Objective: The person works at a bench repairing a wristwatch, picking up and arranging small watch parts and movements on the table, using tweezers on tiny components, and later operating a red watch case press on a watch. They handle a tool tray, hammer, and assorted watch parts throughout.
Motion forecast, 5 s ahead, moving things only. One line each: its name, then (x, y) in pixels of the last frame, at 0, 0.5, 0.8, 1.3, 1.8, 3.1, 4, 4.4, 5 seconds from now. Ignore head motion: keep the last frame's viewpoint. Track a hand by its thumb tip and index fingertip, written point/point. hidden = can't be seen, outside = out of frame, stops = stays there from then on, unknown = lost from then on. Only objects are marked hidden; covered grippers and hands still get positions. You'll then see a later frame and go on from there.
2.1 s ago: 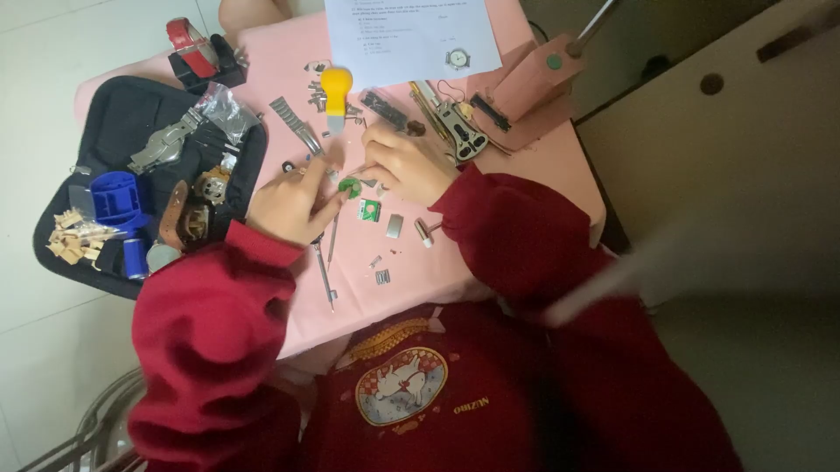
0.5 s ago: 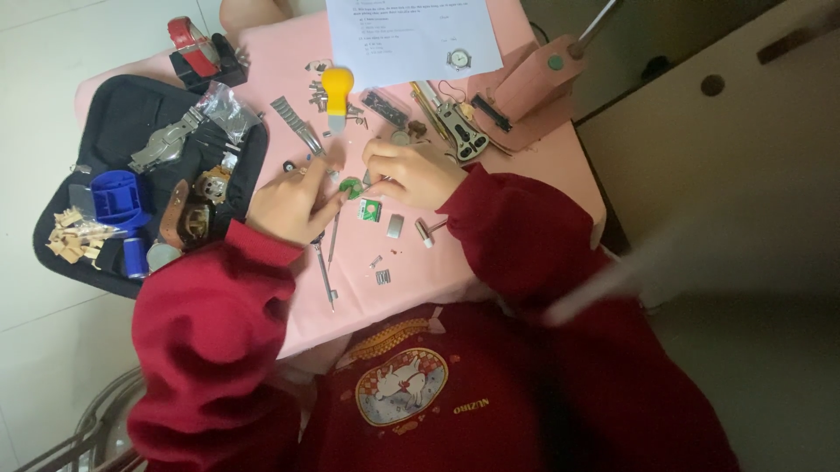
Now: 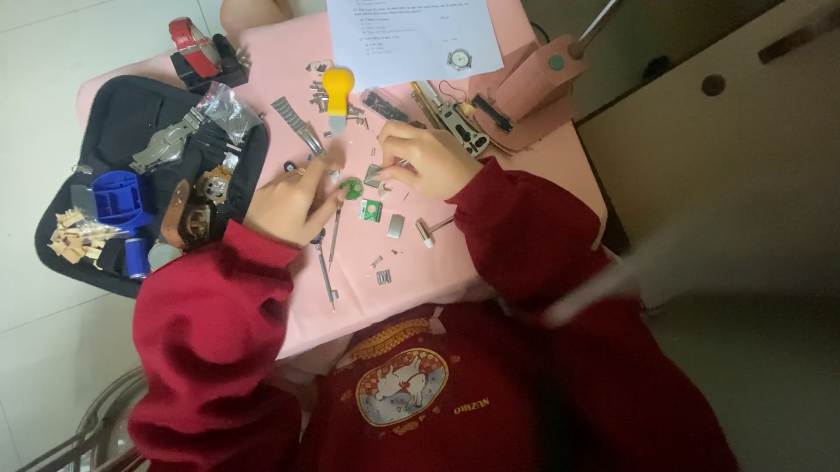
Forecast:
metal tweezers: (386, 168) (366, 183) (363, 185) (364, 185) (367, 181) (394, 160) stops
round green circuit board: (352, 187) (352, 187) (350, 190) (352, 190) (354, 190) (370, 176) (369, 176) stops
right hand: (377, 177)/(396, 168) (353, 187)/(368, 183) (351, 189)/(369, 185) (354, 188)/(370, 183) (357, 184)/(373, 181) (387, 170)/(401, 168) (385, 170)/(398, 165) stops

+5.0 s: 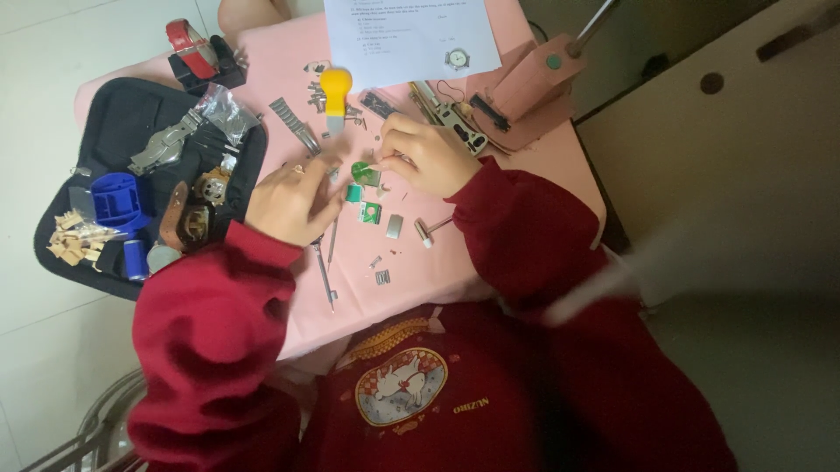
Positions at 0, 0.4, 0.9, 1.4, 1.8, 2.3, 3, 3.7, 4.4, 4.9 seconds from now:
metal tweezers: (386, 160) (375, 166) (374, 168) (379, 146) (380, 141) (382, 148) (388, 188) (386, 196) (391, 192) hidden
round green circuit board: (362, 172) (355, 177) (355, 180) (351, 173) (335, 168) (333, 165) (318, 157) stops
left hand: (337, 199)/(336, 162) (349, 195)/(339, 160) (361, 193)/(338, 177) (360, 189)/(334, 183) (341, 174)/(332, 181) (320, 156)/(343, 178) (299, 149)/(329, 161) (313, 150)/(333, 164) (290, 143)/(324, 155) (287, 139)/(322, 154)
right hand: (379, 164)/(393, 162) (373, 165)/(382, 161) (369, 167)/(383, 166) (374, 151)/(384, 143) (381, 146)/(382, 137) (379, 150)/(381, 144) (379, 197)/(386, 193) (377, 206)/(392, 199) (380, 205)/(397, 195) (364, 192)/(375, 196)

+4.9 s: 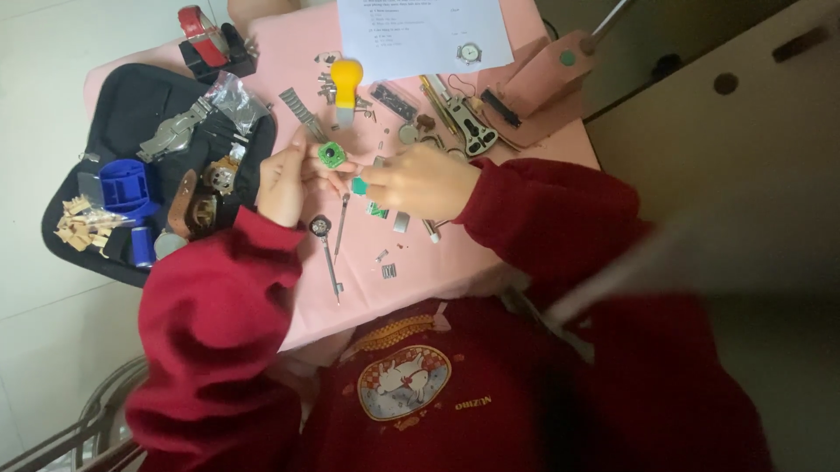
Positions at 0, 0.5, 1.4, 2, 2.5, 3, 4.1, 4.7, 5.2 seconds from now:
round green circuit board: (332, 155) (330, 156) (338, 159) (343, 164) (343, 167) (302, 154) (308, 158) (323, 196) (328, 206)
left hand: (298, 134)/(332, 149) (290, 131)/(334, 154) (267, 125)/(344, 154) (269, 130)/(350, 156) (275, 138)/(349, 163) (290, 131)/(306, 159) (301, 139)/(310, 159) (323, 182)/(314, 193) (331, 190)/(323, 200)
right hand: (373, 188)/(384, 191) (375, 178)/(376, 192) (400, 154)/(421, 147) (401, 162)/(421, 157) (399, 163)/(414, 157) (395, 146)/(406, 143) (397, 143)/(402, 137) (365, 186)/(373, 184) (361, 190)/(372, 187)

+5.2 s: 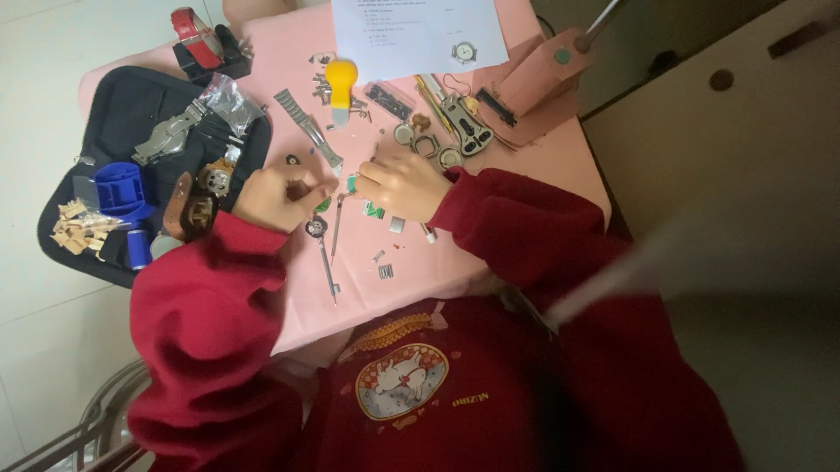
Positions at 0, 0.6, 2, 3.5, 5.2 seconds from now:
round green circuit board: (323, 203) (322, 206) (323, 206) (323, 206) (342, 215)
left hand: (326, 187)/(318, 198) (326, 190)/(318, 201) (327, 191)/(315, 204) (325, 190)/(315, 203) (356, 200)/(350, 201)
right hand: (356, 186)/(367, 184) (357, 187)/(371, 184) (358, 187)/(367, 184) (372, 175)/(373, 180) (385, 158)/(394, 150)

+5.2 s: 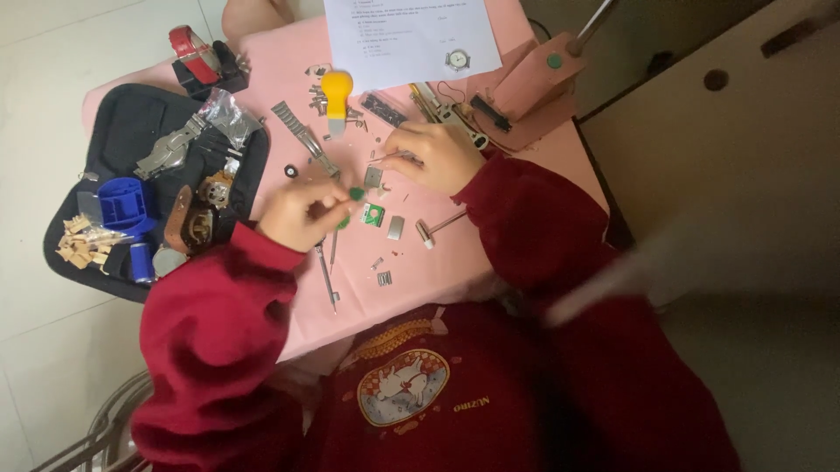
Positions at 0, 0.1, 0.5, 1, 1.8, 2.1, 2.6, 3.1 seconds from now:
round green circuit board: (341, 220) (354, 232) (362, 234) (373, 236) stops
left hand: (355, 205)/(349, 206) (362, 221)/(359, 215) (364, 223)/(360, 218) (386, 316)/(412, 331) (419, 431)/(419, 429) (404, 431)/(393, 428) (380, 443)/(384, 446) (376, 440)/(362, 441)

